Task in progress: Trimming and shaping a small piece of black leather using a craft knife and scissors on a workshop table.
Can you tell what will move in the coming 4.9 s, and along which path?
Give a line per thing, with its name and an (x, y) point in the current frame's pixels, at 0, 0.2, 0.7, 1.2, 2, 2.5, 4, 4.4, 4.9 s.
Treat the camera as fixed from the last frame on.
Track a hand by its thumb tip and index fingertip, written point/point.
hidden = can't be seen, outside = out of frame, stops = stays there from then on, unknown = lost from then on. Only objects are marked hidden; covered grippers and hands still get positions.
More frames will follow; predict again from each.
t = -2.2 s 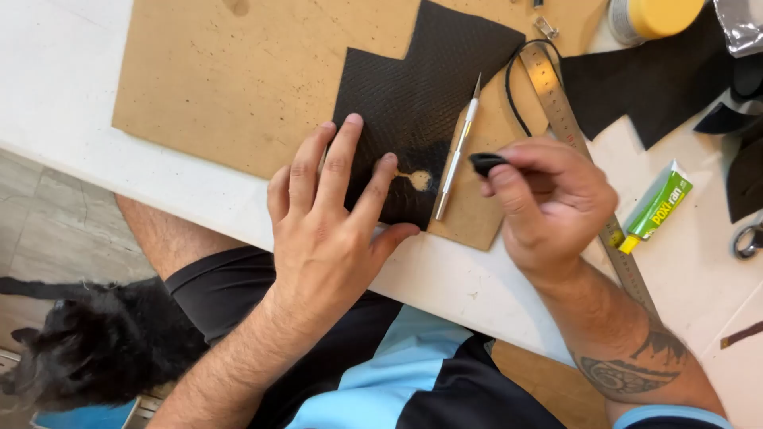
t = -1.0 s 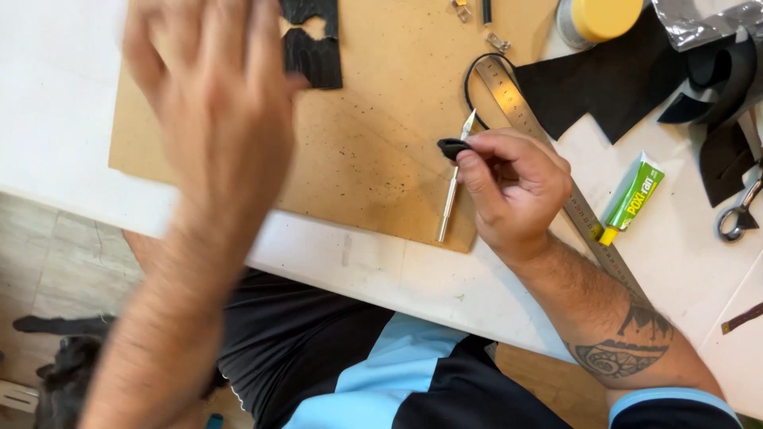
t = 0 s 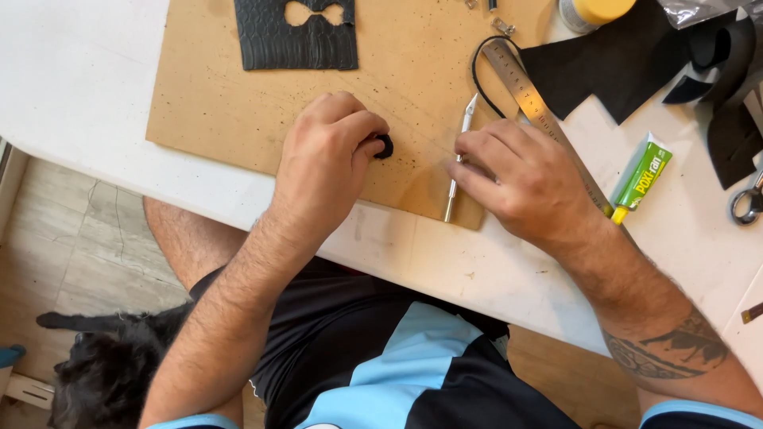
small dumbbell-shaped black leather piece: (381, 145) (382, 142) (388, 142) (387, 140) (409, 177) (420, 197) (377, 166) (375, 162) (376, 156)
silver craft knife: (459, 160) (462, 171) (507, 179) (460, 158) (448, 125) (448, 125) (448, 125) (466, 131) (513, 173)
left hand: (374, 139)/(381, 131) (365, 135)/(373, 119) (377, 126)/(382, 131) (379, 137)/(377, 141) (417, 174)/(404, 156) (418, 209)/(415, 188) (357, 146)/(375, 144) (372, 162)/(366, 167) (397, 204)/(380, 173)
right hand: (458, 154)/(453, 160) (469, 155)/(460, 163) (486, 166)/(514, 162) (449, 149)/(446, 139) (429, 184)/(433, 158) (430, 192)/(434, 182) (439, 140)/(438, 141) (472, 136)/(451, 119) (476, 159)/(467, 149)

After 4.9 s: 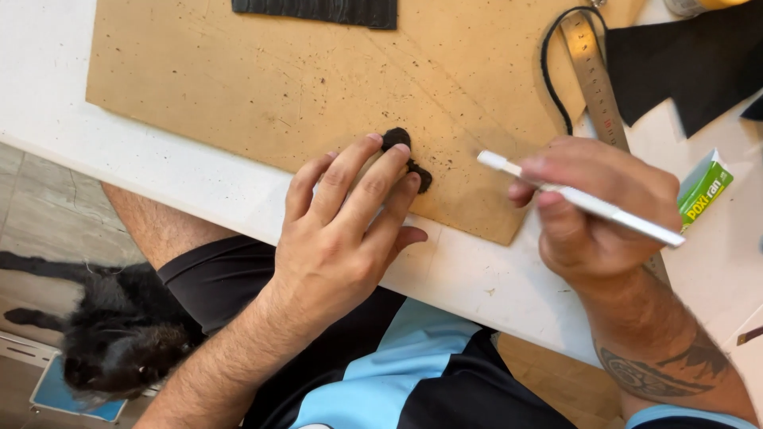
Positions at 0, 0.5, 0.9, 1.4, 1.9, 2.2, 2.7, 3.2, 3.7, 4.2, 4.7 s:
silver craft knife: (572, 197) (521, 208) (502, 216) (506, 215) (512, 215) (517, 222) (526, 222) (504, 219) (521, 221) (493, 227) (503, 233)
left hand: (433, 229)/(410, 181) (434, 244)/(415, 182) (436, 245)/(412, 185) (434, 245)/(411, 185) (432, 243)/(410, 182) (430, 240)/(408, 183) (428, 239)/(408, 184) (430, 237)/(408, 185) (428, 237)/(407, 186) (425, 245)/(402, 187) (425, 245)/(403, 188)
right hand: (546, 187)/(527, 165) (477, 188)/(479, 177) (455, 191)/(450, 179) (456, 192)/(454, 180) (461, 192)/(457, 180) (457, 195)/(455, 189) (461, 192)/(460, 189) (448, 192)/(447, 183) (455, 193)/(455, 185) (437, 198)/(436, 192) (443, 203)/(441, 195)

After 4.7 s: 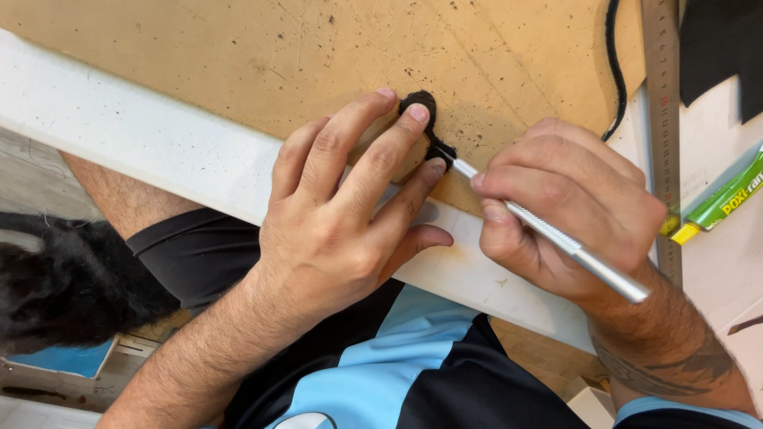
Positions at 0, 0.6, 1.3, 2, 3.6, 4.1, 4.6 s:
small dumbbell-shaped black leather piece: (429, 132) (432, 133) (431, 132) (433, 132) (434, 132) (424, 146) (416, 147)
silver craft knife: (544, 225) (558, 198) (581, 63) (527, 48) hidden (622, 190) (532, 223)
left hand: (459, 241)/(428, 165) (458, 241)/(436, 153) (463, 249)/(435, 147) (462, 248)/(434, 148) (461, 247)/(438, 151) (409, 221)/(408, 181) (414, 211)/(413, 188)
right hand: (486, 191)/(480, 178) (496, 166)/(494, 149) (474, 91)/(486, 103) (470, 77)/(469, 85) unknown

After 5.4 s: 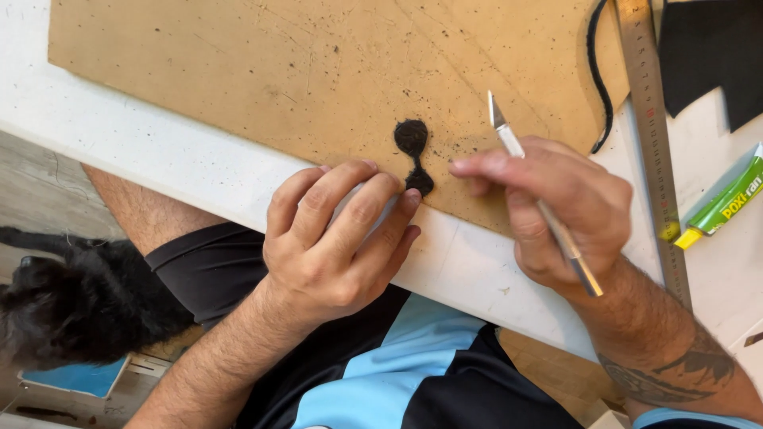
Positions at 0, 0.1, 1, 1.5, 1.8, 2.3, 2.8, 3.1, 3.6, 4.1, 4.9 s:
small dumbbell-shaped black leather piece: (415, 157) (416, 157) (429, 152) (433, 154) (418, 157) (428, 182) (417, 145) (424, 139) (422, 136) (421, 140) (428, 135)
silver craft knife: (542, 197) (502, 208) (496, 225) (502, 224) (574, 190) (613, 189) (611, 191) (549, 162) (540, 171) (557, 174) (605, 106)
left hand: (412, 210)/(409, 200) (414, 218)/(406, 202) (414, 240)/(409, 195) (414, 241)/(410, 191) (412, 235)/(412, 195) (438, 141)/(443, 144) (359, 118)/(392, 133) (401, 106)/(423, 124) (410, 104)/(412, 134) (421, 112)/(418, 134) (412, 108)/(430, 125)
right hand: (508, 184)/(484, 165) (473, 197)/(449, 186) (465, 183)/(460, 187) (468, 180)/(460, 183) (532, 162)/(522, 130) (556, 152)/(536, 130) (504, 164)/(510, 154) (451, 146)/(465, 148) (445, 138)/(461, 144) (454, 142)/(469, 149) (494, 113)/(499, 118)

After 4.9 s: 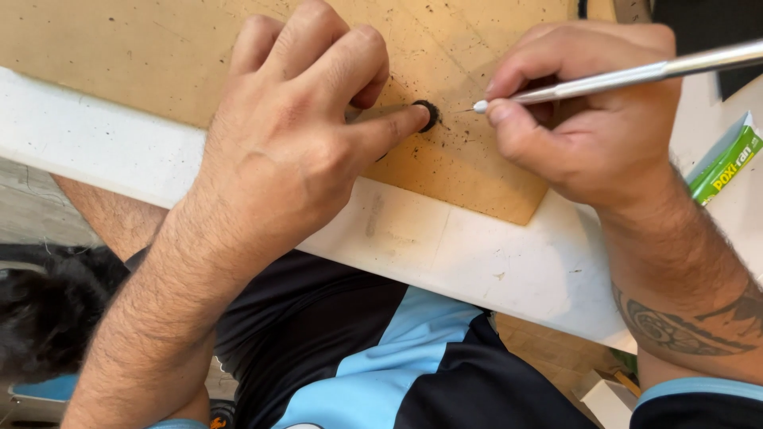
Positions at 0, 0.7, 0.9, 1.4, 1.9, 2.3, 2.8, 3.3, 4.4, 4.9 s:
small dumbbell-shaped black leather piece: (422, 122) (433, 114) (436, 115) (434, 111) (435, 111) (439, 111) (437, 111) (438, 108) (418, 112) (418, 128)
silver craft knife: (608, 81) (526, 188) (519, 192) (541, 201) (521, 186) (491, 226) (516, 190) (518, 195) (513, 210) (522, 198)
left hand: (404, 94)/(425, 111) (399, 124)/(408, 132) (396, 123)/(408, 131) (421, 122)/(418, 125) (408, 123)/(417, 119) (417, 120)/(412, 139) (400, 125)/(422, 113) (417, 121)/(423, 119) (404, 122)/(392, 138) (401, 138)/(409, 134)
right hand: (490, 94)/(496, 100) (476, 140)/(472, 131) (473, 141)/(468, 131) (491, 149)/(480, 138) (470, 132)/(465, 128) (462, 169)/(466, 163) (472, 142)/(472, 131) (476, 148)/(476, 136) (476, 159)/(476, 144) (482, 153)/(478, 135)

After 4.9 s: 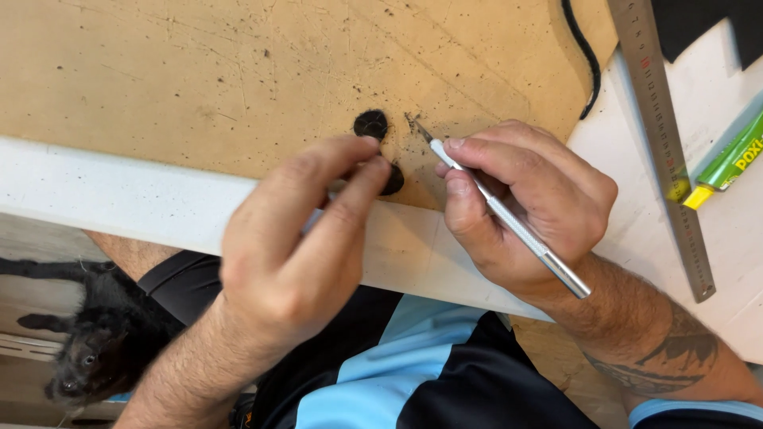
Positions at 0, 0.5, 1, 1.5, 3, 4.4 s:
small dumbbell-shaped black leather piece: (380, 149) (380, 153) (382, 152) (382, 151) (381, 167) (441, 256)
silver craft knife: (502, 211) (483, 186) (492, 190) (486, 194) (574, 140) (454, 114)
left hand: (363, 162)/(373, 156) (364, 143)/(368, 140) (357, 151)/(369, 145) (359, 146)/(366, 148) (367, 161)/(356, 142) (445, 266)/(446, 235)
right hand: (455, 166)/(452, 146) (426, 149)/(428, 133) (437, 145)/(434, 134) (434, 143)/(427, 138) (517, 107)/(532, 82) (441, 253)/(464, 235)

